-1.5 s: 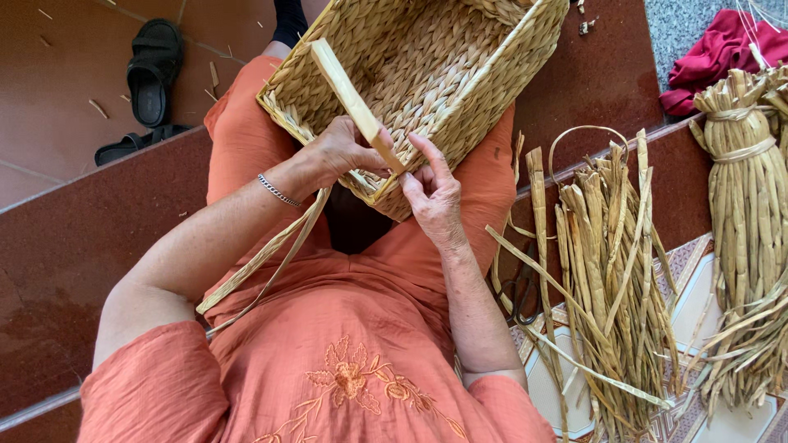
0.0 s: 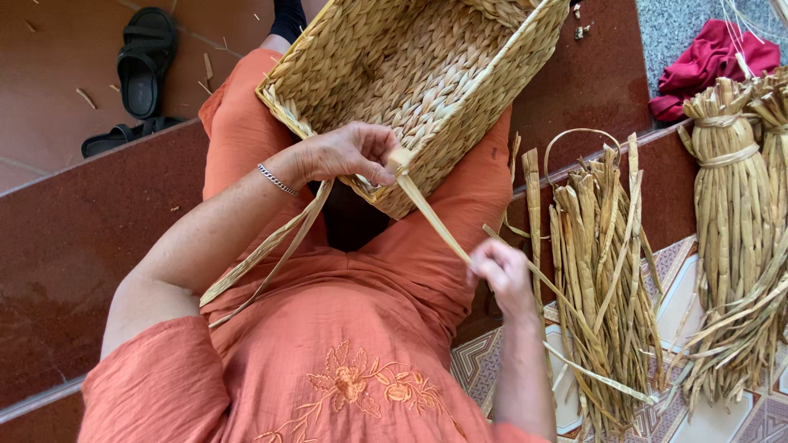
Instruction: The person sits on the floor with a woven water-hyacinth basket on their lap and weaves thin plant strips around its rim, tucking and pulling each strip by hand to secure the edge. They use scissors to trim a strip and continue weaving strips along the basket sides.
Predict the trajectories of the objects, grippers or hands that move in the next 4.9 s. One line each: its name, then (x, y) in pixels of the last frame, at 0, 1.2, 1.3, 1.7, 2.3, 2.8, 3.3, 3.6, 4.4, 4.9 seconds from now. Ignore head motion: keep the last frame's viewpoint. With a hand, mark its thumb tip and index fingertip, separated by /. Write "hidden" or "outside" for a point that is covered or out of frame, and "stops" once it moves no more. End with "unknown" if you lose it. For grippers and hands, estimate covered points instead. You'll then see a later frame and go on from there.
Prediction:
flat pale hyacinth strip: (433, 219) (403, 202) (402, 214) (410, 232) (367, 240) (379, 229) (266, 84) (268, 85) (289, 75) (323, 76)
left hand: (394, 183)/(403, 161) (387, 183)/(374, 182) (388, 182)/(376, 183) (390, 186)/(378, 188) (395, 184)/(383, 175) (385, 155)/(379, 167) (245, 36)/(244, 31) (212, 19)/outside (318, 85)/(331, 102) (386, 176)/(376, 154)
right hand: (479, 261)/(476, 267) (400, 199)/(404, 212) (396, 210)/(400, 225) (400, 220)/(407, 238) (362, 248)/(375, 250) (395, 166)/(394, 157) (394, 164)/(391, 160) (398, 167)/(398, 141) (395, 180)/(423, 138) (392, 179)/(414, 164)

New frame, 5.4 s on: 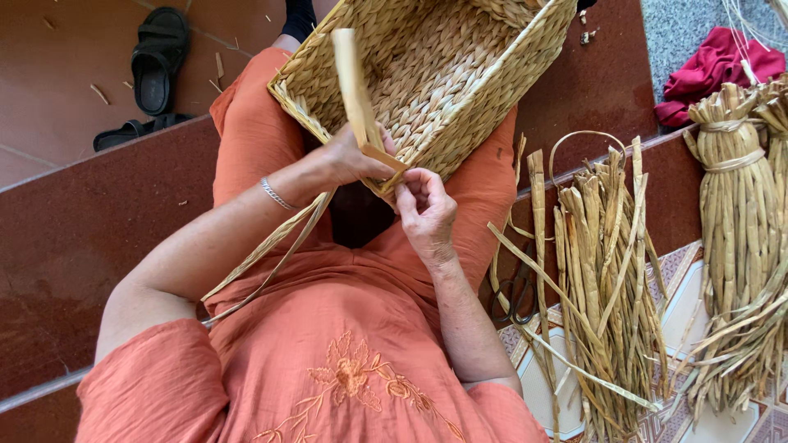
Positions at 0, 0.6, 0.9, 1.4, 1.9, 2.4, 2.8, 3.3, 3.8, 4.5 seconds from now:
flat pale hyacinth strip: (350, 76) (351, 94) (434, 219) (448, 258) (429, 229) (414, 239) (411, 246) (372, 241) (280, 128) (274, 104)
left hand: (402, 174)/(395, 152) (389, 156)/(391, 149) (399, 173)/(400, 165) (393, 176)/(397, 163) (393, 181)/(386, 177) (401, 180)/(399, 160) (403, 176)/(396, 174) (390, 200)/(393, 162) (308, 122)/(315, 117) (209, 25)/(197, 1)
right hand: (398, 184)/(404, 175) (413, 189)/(415, 187) (480, 267)/(482, 264) (502, 336)/(504, 338) (435, 234)/(438, 221) (399, 223)/(411, 238) (397, 227)/(408, 246) (361, 255)/(378, 264) (403, 175)/(404, 146) (400, 179)/(413, 168)

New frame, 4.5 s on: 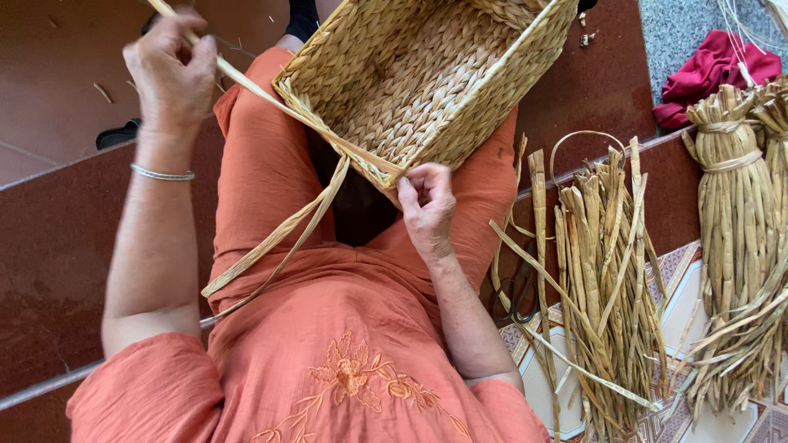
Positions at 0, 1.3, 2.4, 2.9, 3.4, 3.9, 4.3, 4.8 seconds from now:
flat pale hyacinth strip: (277, 103) (368, 124) (365, 140) (435, 243) (436, 254) (408, 241) (395, 249) (288, 153)
left hand: (214, 25)/(202, 1) (393, 168)/(390, 150) (397, 173)/(398, 165) (389, 179)/(395, 169) (390, 193)/(387, 173) (392, 191)/(383, 180) (388, 217)/(389, 176) (254, 141)/(264, 138)
right hand: (401, 179)/(414, 167) (398, 187)/(404, 177) (399, 181)/(401, 180) (485, 296)/(483, 298) (464, 271)/(469, 257) (401, 237)/(413, 256) (385, 257)/(402, 271) (406, 189)/(410, 184)

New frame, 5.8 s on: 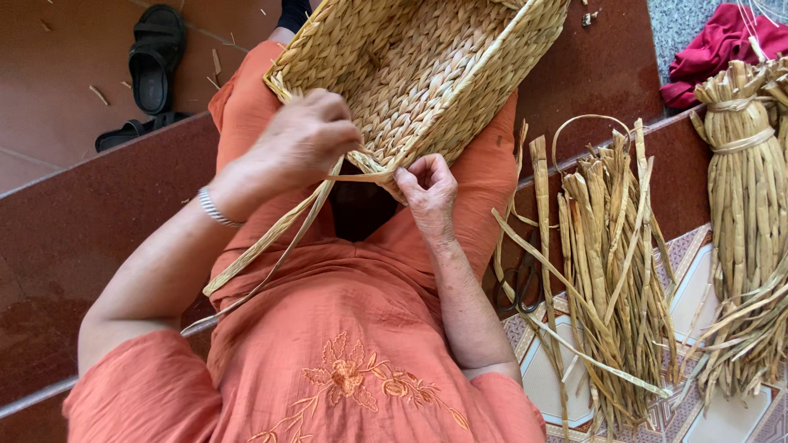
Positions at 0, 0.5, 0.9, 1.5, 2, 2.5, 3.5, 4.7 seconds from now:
woven rectangular basket: (415, 65) (415, 68) (414, 65) (415, 65) (414, 65) (415, 63) (425, 54) (365, 84)
flat pale hyacinth strip: (339, 177) (341, 171) (334, 173) (360, 176) (446, 224) (444, 234) (420, 232) (486, 206)
wide tan hyacinth strip: (271, 236) (271, 236) (271, 236) (271, 236) (271, 236) (271, 236) (271, 236) (351, 214)
thin hyacinth strip: (278, 262) (278, 262) (278, 262) (278, 262) (278, 262) (278, 262) (278, 262) (378, 256)
left hand: (351, 142)/(354, 139) (384, 167)/(385, 160) (384, 170)/(388, 164) (389, 164)/(399, 146) (384, 192)/(390, 168) (381, 187)/(382, 172) (339, 136)/(347, 116) (390, 156)/(389, 148)
right hand: (396, 164)/(411, 170) (395, 166)/(410, 168) (397, 176)/(403, 169) (408, 178)/(410, 181) (510, 267)/(510, 268) (477, 240)/(487, 224) (397, 206)/(446, 161) (421, 193)/(424, 195)

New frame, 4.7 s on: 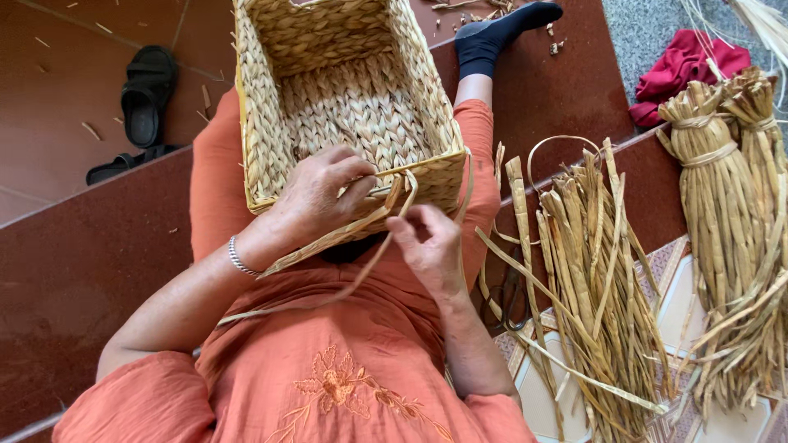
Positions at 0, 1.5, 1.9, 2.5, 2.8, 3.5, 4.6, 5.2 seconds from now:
woven rectangular basket: (345, 113) (346, 108) (345, 110) (341, 112) (342, 112) (340, 114) (329, 123) (335, 113)
wide tan hyacinth strip: (332, 237) (492, 279) (549, 257) (455, 287) (431, 285) (419, 285) (462, 289) (393, 232)
thin hyacinth strip: (359, 278) (457, 191) (488, 243) (493, 231) (527, 253) (527, 253) (527, 253) (510, 235)
left hand: (371, 180)/(371, 172) (393, 159)/(393, 153) (395, 173)/(390, 153) (386, 163)/(382, 164) (385, 169)/(381, 161) (386, 177)/(379, 164) (362, 164)/(366, 156) (365, 165)/(367, 160)
right hand: (404, 215)/(408, 217) (512, 195)/(485, 191) (657, 272)/(658, 245) (532, 236)/(539, 207) (445, 212)/(451, 188) (447, 213)/(451, 203) (601, 316)/(595, 318) (404, 197)/(412, 194)

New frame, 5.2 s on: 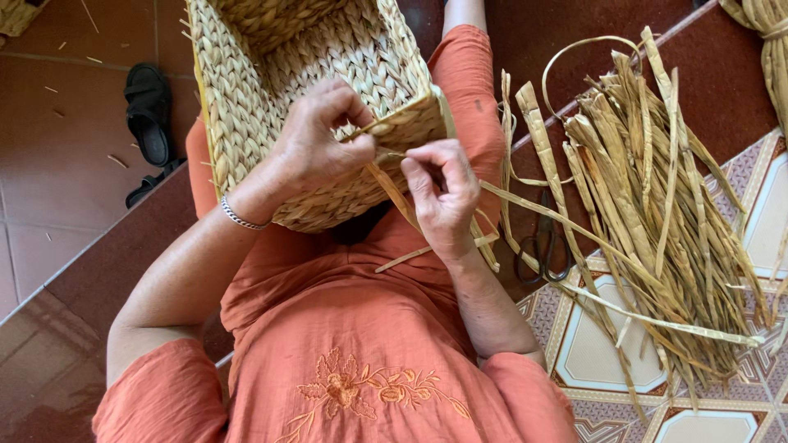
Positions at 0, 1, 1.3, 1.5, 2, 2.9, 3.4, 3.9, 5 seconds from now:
woven rectangular basket: (314, 89) (316, 90) (317, 92) (317, 92) (316, 88) (318, 81) (328, 72) (328, 73) (334, 67)
wide tan hyacinth strip: (400, 203) (383, 186) (393, 202) (397, 208) (394, 204) (387, 196) (379, 166) (377, 170) (391, 186)
thin hyacinth strip: (499, 193) (464, 202) (463, 201) (472, 202) (474, 223) (473, 212) (480, 161) (482, 160) hidden
left hand: (360, 136)/(360, 131) (370, 145)/(370, 136) (368, 146)/(370, 136) (370, 148)/(373, 136) (361, 141)/(356, 136) (370, 117)/(360, 113) (358, 87)/(354, 80) (359, 92)/(362, 76) (369, 81)/(388, 90)
right hand: (406, 162)/(414, 156) (394, 158)/(382, 138) (390, 162)/(382, 138) (391, 165)/(384, 140) (409, 159)/(410, 146) (398, 128)/(396, 113) (393, 101)/(394, 82) (395, 108)/(395, 90) (401, 122)/(399, 94)

